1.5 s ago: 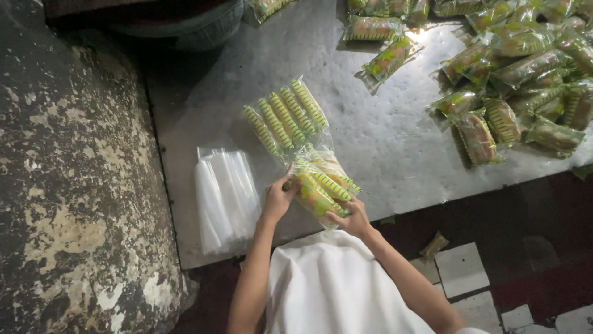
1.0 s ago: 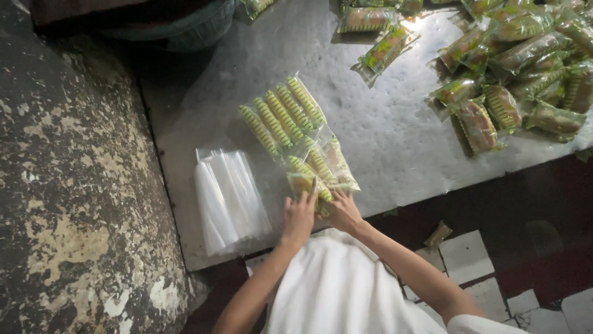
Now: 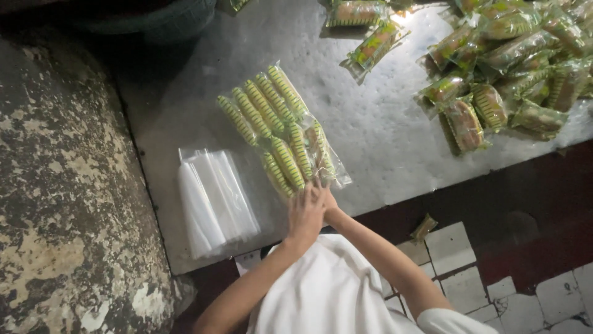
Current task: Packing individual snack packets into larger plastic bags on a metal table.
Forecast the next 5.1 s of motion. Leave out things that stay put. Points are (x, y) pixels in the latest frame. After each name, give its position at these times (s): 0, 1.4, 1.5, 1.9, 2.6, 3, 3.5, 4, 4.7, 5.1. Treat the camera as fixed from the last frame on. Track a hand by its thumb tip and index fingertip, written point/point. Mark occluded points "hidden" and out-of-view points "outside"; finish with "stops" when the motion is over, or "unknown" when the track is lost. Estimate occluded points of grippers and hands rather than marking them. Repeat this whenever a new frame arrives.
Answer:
clear plastic bag filled with snack packets: (280, 135) (285, 128) (285, 125) (283, 127) (283, 127) (283, 124) (285, 128) (282, 141) (272, 146) (271, 149)
green striped snack packet: (464, 123) (464, 123) (464, 123) (464, 123) (401, 158) (365, 213) (318, 178) (334, 170) (304, 163) (301, 161)
left hand: (326, 206)/(324, 188) (306, 202)/(301, 176) (304, 190)/(297, 170) (310, 191)/(312, 180) (311, 178)/(309, 172) (305, 183)/(314, 167) (305, 183)/(324, 167) (324, 171)/(316, 132) (317, 171)/(309, 133) (318, 170)/(308, 134)
right hand: (310, 205)/(301, 191) (309, 204)/(296, 189) (303, 204)/(289, 179) (401, 150)/(402, 143) (407, 171)/(407, 168) (394, 222)/(366, 224) (324, 187)/(328, 174) (341, 185)/(352, 168) (318, 176)/(318, 160) (318, 171)/(318, 158)

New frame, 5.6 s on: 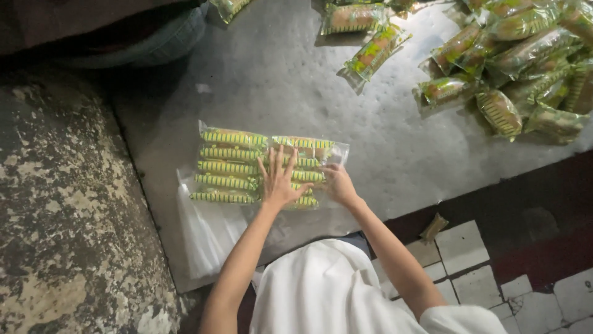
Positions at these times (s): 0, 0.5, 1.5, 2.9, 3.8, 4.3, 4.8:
clear plastic bag filled with snack packets: (265, 169) (264, 170) (256, 169) (274, 158) (273, 155) (269, 150) (272, 158)
left hand: (315, 185)/(297, 148) (316, 183)/(303, 149) (315, 167)/(303, 142) (300, 195)/(257, 189) (303, 177)/(294, 156) (295, 176)/(276, 160) (297, 189)/(275, 170)
right hand: (316, 186)/(316, 168) (310, 183)/(309, 180) (308, 161)/(310, 158) (315, 211)/(313, 202) (317, 194)/(316, 194) (312, 187)/(313, 184) (324, 194)/(316, 200)

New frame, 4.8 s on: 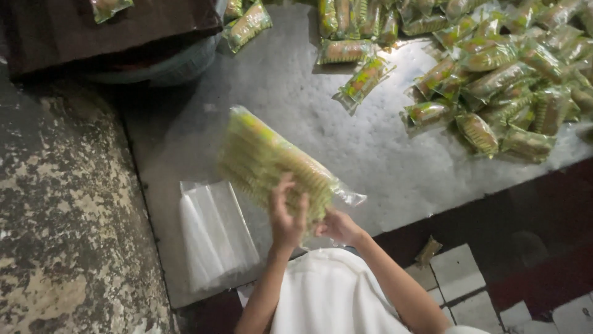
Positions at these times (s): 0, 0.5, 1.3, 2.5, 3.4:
clear plastic bag filled with snack packets: (276, 169) (280, 183) (274, 174) hidden hidden
clear plastic bag: hidden hidden hidden (230, 228) (179, 234)
left hand: (302, 191)/(281, 174) (312, 194)/(303, 172) (292, 196)/(253, 204) (260, 219)/(233, 206) (204, 238)/(198, 220)
right hand: (324, 207)/(317, 214) (320, 217)/(318, 206) (308, 217)/(320, 197) (398, 129)/(401, 131) (218, 247)/(185, 237)

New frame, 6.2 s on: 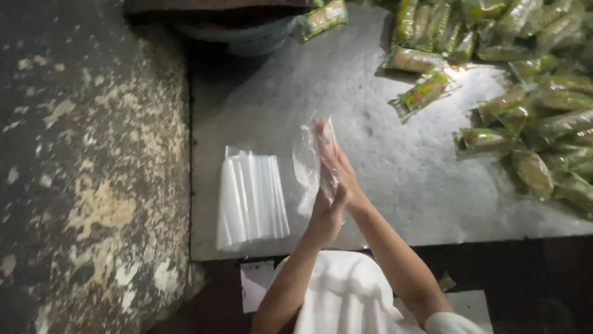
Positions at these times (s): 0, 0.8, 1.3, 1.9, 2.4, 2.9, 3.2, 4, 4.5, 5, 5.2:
clear plastic bag: (315, 169) (348, 183) (349, 161) (317, 170) (280, 244) (270, 261) (267, 261) (275, 234) (273, 232) (281, 213) (286, 230)
green striped snack packet: (423, 93) (419, 91) (391, 98) (377, 109) (340, 190) (329, 204) (333, 202) (341, 198) (328, 215) (354, 221) (350, 217)
green striped snack packet: (413, 61) (413, 61) (350, 84) (343, 83) (305, 165) (289, 184) (294, 207) (391, 194) (335, 243) (364, 195) (347, 196)
green striped snack packet: (406, 20) (406, 20) (406, 20) (354, 51) (307, 130) (300, 150) (300, 150) (300, 150) (300, 150) (304, 146) (310, 166)
green striped snack packet: (422, 23) (422, 23) (422, 23) (371, 55) (328, 144) (325, 165) (325, 165) (325, 165) (325, 165) (325, 165) (316, 167)
bunch of green snack packets: (447, 28) (447, 28) (447, 28) (408, 30) (365, 103) (348, 132) stops
left hand: (336, 180)/(334, 149) (345, 141)/(350, 127) (395, 126)/(372, 93) (371, 120)/(355, 85) (328, 190)/(310, 179) (309, 202)/(301, 191) (316, 221)/(299, 187) (344, 222)/(327, 197) (329, 224)/(338, 209) (315, 167)/(295, 145) (324, 186)/(297, 165)
right hand: (336, 172)/(329, 129) (408, 84)/(441, 63) (379, 92)/(388, 68) (385, 71)/(376, 46) (333, 161)/(334, 133) (353, 190)/(348, 176) (348, 188)/(328, 177) (450, 192)/(432, 179) (376, 201)/(357, 199) (363, 216)/(371, 187) (342, 237)/(348, 196)

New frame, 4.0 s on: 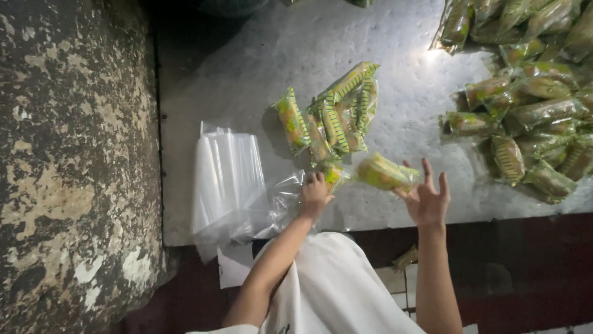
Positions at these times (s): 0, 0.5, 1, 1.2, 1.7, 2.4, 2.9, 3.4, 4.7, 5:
clear plastic bag: (264, 212) (263, 210) (271, 191) (279, 210) (273, 227) (245, 202) (254, 218) (288, 183) (239, 213) (212, 206)
green striped snack packet: (332, 176) (320, 194) (350, 202) (347, 198) (336, 211) (353, 209) (324, 219) (363, 202) (316, 206) (293, 175)
green striped snack packet: (385, 173) (327, 221) (361, 175) (344, 176) (349, 179) (355, 183) (326, 185) (369, 175) (331, 187) (311, 158)
green striped snack packet: (292, 121) (292, 121) (297, 121) (306, 144) (330, 174) (370, 170) (323, 208) (387, 163) (393, 172) (378, 135)
green striped snack packet: (317, 139) (317, 139) (317, 139) (309, 142) (283, 150) (297, 165) (311, 126) (311, 120) (290, 160) (290, 160)
left hand: (333, 199)/(318, 174) (319, 202)/(330, 188) (307, 144)/(286, 120) (319, 165)/(290, 141) (340, 202)/(317, 169) (296, 172)/(295, 151) (311, 205)/(316, 209) (321, 134)/(301, 129) (262, 166)/(262, 158) (313, 194)/(313, 188)
right hand: (443, 174)/(425, 159) (370, 181)/(349, 178) (358, 196)/(366, 167) (337, 218)/(344, 176) (339, 241)/(336, 191) (377, 194)/(364, 179) (334, 215)/(338, 218) (395, 184)/(385, 182) (417, 224)/(399, 210) (384, 175)/(365, 182)

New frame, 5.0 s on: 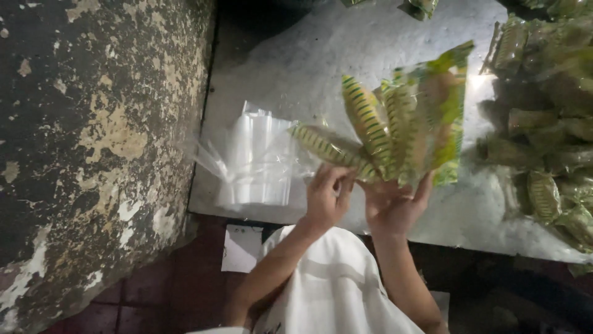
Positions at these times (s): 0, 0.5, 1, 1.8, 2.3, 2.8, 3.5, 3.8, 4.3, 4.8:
clear plastic bag: (250, 165) (290, 164) (307, 163) (298, 144) (287, 139) (299, 155) (301, 137) (302, 140) (333, 147) (364, 121)
green striped snack packet: (334, 150) (330, 172) (345, 172) (328, 189) (330, 191) (334, 209) (338, 200) (340, 197) (330, 173) (356, 140)
green striped snack packet: (368, 125) (347, 145) (363, 145) (335, 180) (337, 184) (342, 185) (350, 187) (355, 189) (349, 166) (378, 137)
green striped snack packet: (437, 116) (396, 133) (353, 154) (332, 223) (311, 222) (342, 186) (346, 197) (346, 197) (366, 162) (404, 135)
left hand: (348, 174)/(350, 168) (301, 165)/(303, 162) (288, 184)/(295, 184) (305, 191)/(310, 179) (309, 188)/(321, 162) (318, 194)/(316, 175) (335, 174)/(332, 156) (331, 176)/(334, 164) (391, 205)/(401, 197) (344, 181)/(339, 174)
right hand: (430, 161)/(408, 166) (398, 171)/(382, 162) (368, 186)/(363, 187) (362, 212)/(356, 227) (344, 217)/(345, 229) (360, 204)/(351, 218) (347, 223)/(346, 224) (343, 223)/(347, 222) (383, 198)/(369, 203) (409, 171)/(398, 172)

